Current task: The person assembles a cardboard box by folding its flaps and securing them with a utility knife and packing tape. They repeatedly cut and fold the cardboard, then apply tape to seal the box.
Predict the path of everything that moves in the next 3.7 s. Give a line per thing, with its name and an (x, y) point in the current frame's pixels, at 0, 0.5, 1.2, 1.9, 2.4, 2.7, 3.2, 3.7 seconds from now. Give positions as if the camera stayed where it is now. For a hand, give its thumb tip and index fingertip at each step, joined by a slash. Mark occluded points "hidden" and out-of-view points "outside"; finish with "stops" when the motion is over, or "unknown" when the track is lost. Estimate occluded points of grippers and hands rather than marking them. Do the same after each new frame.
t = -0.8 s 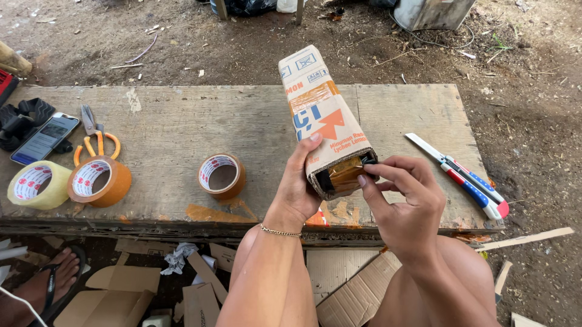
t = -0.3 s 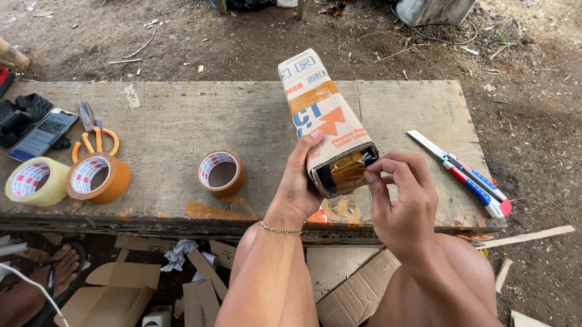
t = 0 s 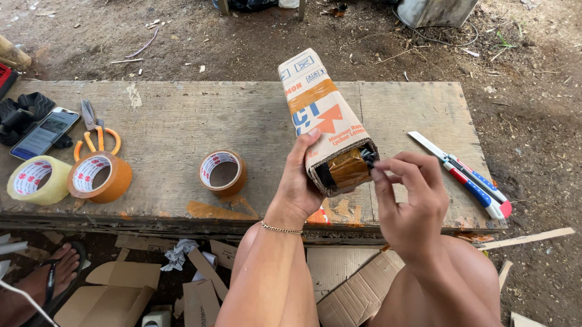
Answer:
long printed cardboard package with brown tape: (325, 121) (326, 122) (327, 122) (314, 109) (311, 92) (309, 100) (317, 125) (317, 125)
left hand: (313, 130)/(341, 128) (316, 131)/(344, 130) (312, 131)/(345, 132) (314, 135)/(333, 125) (321, 140)/(318, 121) (314, 138)/(322, 123) (307, 137)/(337, 135) (306, 138)/(339, 137)
right hand: (375, 172)/(379, 165) (371, 175)/(374, 160) (369, 172)/(373, 170) (387, 166)/(370, 187) (381, 172)/(367, 182) (375, 175)/(364, 181) (368, 172)/(361, 177) (366, 174)/(360, 180)

